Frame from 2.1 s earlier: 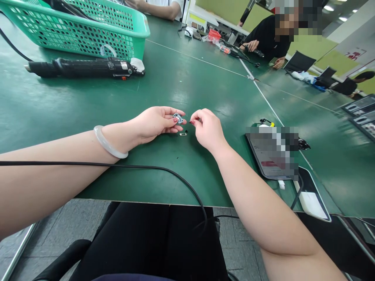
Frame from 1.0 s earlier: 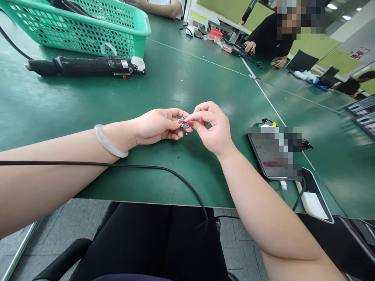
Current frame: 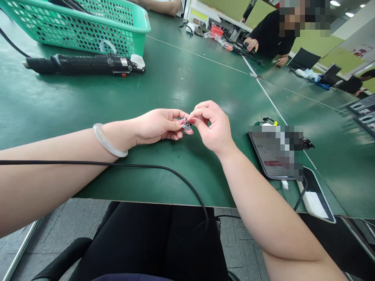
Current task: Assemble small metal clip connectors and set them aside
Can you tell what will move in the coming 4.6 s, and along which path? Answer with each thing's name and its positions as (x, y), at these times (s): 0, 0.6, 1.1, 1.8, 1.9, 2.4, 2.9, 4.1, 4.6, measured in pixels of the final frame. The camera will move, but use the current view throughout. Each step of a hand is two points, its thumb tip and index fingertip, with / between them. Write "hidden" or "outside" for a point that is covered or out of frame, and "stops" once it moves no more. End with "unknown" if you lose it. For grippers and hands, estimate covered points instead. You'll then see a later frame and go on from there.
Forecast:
small silver connector housing: (186, 124) (187, 127) (187, 127) (185, 120) (185, 120) (181, 116) (179, 115) (182, 116) (181, 113)
left hand: (187, 125)/(190, 124) (187, 127)/(191, 126) (187, 128)/(191, 125) (186, 124)/(189, 118) (185, 123)/(190, 118) (181, 120)/(185, 113) (181, 118)/(183, 111) (187, 116)/(183, 114) (187, 116)/(181, 112)
right hand: (191, 117)/(188, 123) (191, 117)/(190, 125) (192, 116)/(189, 122) (193, 113)/(185, 117) (193, 114)/(185, 117) (194, 118)/(190, 118) (193, 125)/(190, 128) (193, 111)/(185, 112) (191, 113)/(184, 117)

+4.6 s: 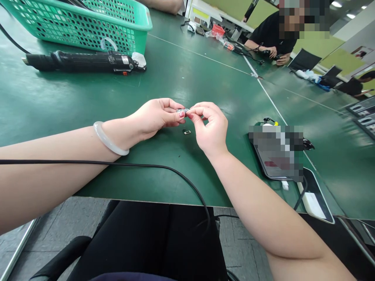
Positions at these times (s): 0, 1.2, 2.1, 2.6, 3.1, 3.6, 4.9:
left hand: (188, 116)/(183, 111) (189, 118)/(183, 114) (189, 120)/(185, 116) (189, 122)/(184, 119) (191, 122)/(185, 120) (188, 119)/(182, 115) (189, 123)/(184, 117)
right hand: (192, 112)/(186, 117) (194, 113)/(189, 116) (192, 116)/(188, 121) (191, 116)/(188, 120) (191, 116)/(188, 121) (192, 119)/(190, 122) (193, 121)/(190, 120)

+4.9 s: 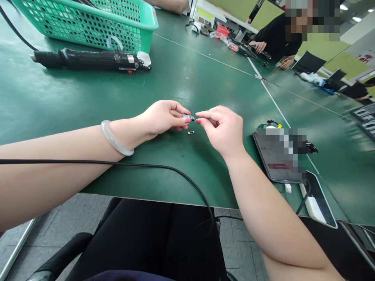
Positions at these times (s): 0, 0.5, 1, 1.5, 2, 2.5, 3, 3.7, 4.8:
small silver connector housing: (188, 118) (187, 120) (187, 124) (186, 124) (188, 123) (190, 116) (185, 115) (181, 112) hidden
small rectangular metal clip: (191, 133) (194, 129) (188, 124) (187, 124) (189, 123) (192, 116) (187, 115) (182, 112) hidden
left hand: (194, 122)/(189, 116) (190, 128)/(188, 118) (191, 132)/(190, 122) (190, 131)/(190, 122) (189, 132)/(190, 121) (188, 131)/(191, 111) (190, 126)/(190, 114) (182, 106)/(187, 105) unknown
right hand: (198, 121)/(194, 120) (199, 128)/(197, 131) (195, 122)/(192, 125) (194, 122)/(192, 125) (191, 128)/(191, 123) (193, 120)/(193, 118) (191, 120)/(189, 117) (184, 117)/(184, 112) (196, 114)/(192, 111)

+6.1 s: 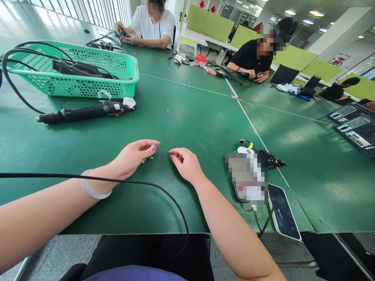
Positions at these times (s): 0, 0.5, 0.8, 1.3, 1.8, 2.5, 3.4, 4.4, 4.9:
small silver connector housing: (152, 148) (163, 149) (160, 146) (159, 147) (163, 151) (164, 152) (165, 154) (155, 144) (158, 146)
left hand: (158, 147)/(159, 144) (167, 148)/(169, 146) (161, 144)/(164, 142) (158, 142)/(164, 140) (168, 154)/(169, 146) (167, 158)/(170, 146) (164, 157)/(171, 149) (157, 143)/(159, 138) (161, 147)/(159, 143)
right hand: (172, 156)/(168, 153) (165, 164)/(161, 161) (161, 162)/(159, 163) (169, 155)/(165, 157) (169, 154)/(166, 154) (169, 153)/(168, 155) (170, 155)/(168, 156) (162, 161)/(159, 160) (171, 159)/(165, 164)

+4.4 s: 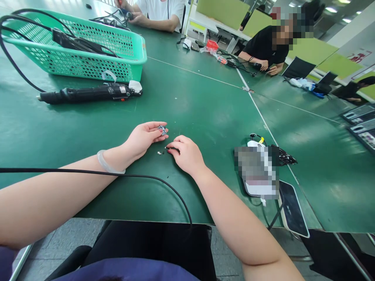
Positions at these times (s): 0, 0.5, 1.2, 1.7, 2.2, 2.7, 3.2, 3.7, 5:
small silver connector housing: (163, 130) (166, 133) (170, 139) stops
small rectangular metal clip: (167, 148) (174, 153) stops
left hand: (165, 130)/(167, 125) (170, 134)/(167, 129) (173, 144)/(169, 137) (173, 146)/(169, 139) (173, 146)/(170, 139) (174, 146)/(169, 139) (173, 146)/(170, 140) (174, 142)/(169, 136) (174, 143)/(170, 137)
right hand: (169, 149)/(166, 148) (178, 148)/(173, 153) (179, 138)/(174, 142) (177, 139)/(173, 142) (175, 141)/(171, 142) (179, 140)/(175, 142) (176, 141)/(172, 142) (180, 140)/(172, 140) (175, 138)/(170, 137)

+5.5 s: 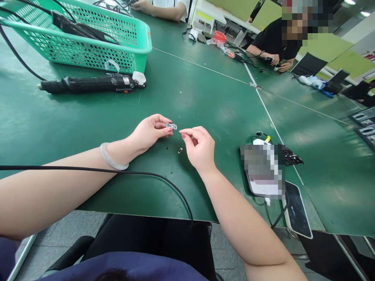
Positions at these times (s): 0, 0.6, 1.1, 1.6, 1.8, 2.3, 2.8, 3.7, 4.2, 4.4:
right hand: (184, 134)/(179, 133) (181, 135)/(178, 134) (182, 134)/(178, 133) (182, 135)/(177, 132) (186, 135)/(180, 129) (177, 154)/(178, 150) (185, 145)/(182, 151) (190, 145)/(180, 147) (187, 144)/(185, 148) (188, 144)/(186, 149)

